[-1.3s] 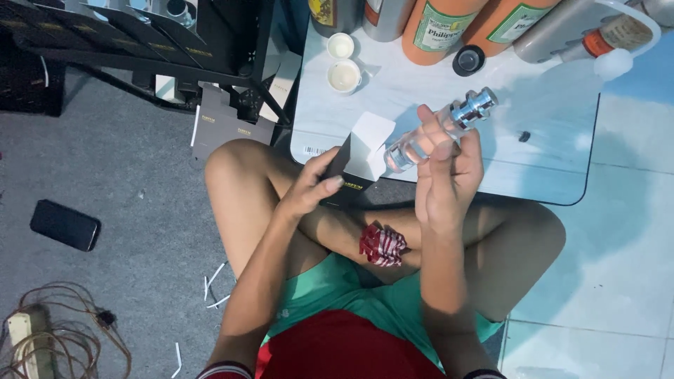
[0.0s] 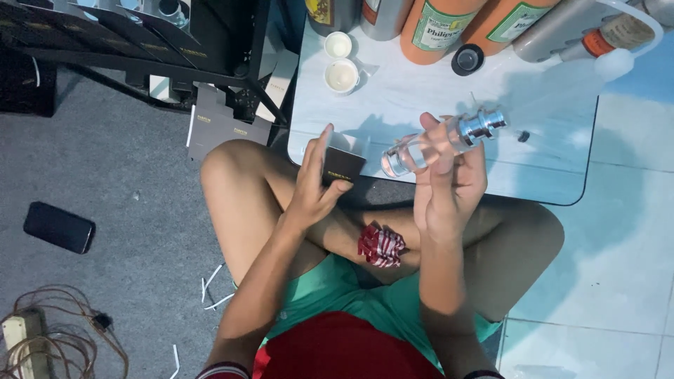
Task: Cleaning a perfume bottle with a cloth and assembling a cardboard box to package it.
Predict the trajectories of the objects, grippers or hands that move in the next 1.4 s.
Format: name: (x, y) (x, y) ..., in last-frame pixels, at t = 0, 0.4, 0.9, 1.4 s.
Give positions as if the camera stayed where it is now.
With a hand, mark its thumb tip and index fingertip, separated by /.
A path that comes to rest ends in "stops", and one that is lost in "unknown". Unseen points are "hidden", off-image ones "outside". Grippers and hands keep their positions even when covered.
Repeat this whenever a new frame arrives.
clear glass perfume bottle with silver cap: (442, 142) (442, 147) (399, 167) (375, 167)
small black cardboard box: (344, 160) (360, 173) (352, 182) (350, 183)
left hand: (348, 187)/(329, 125) (367, 205)/(348, 143) (361, 204)/(339, 149) (356, 204)/(337, 148)
right hand: (449, 156)/(452, 125) (444, 165)/(449, 134) (399, 190)/(461, 124) (376, 186)/(388, 147)

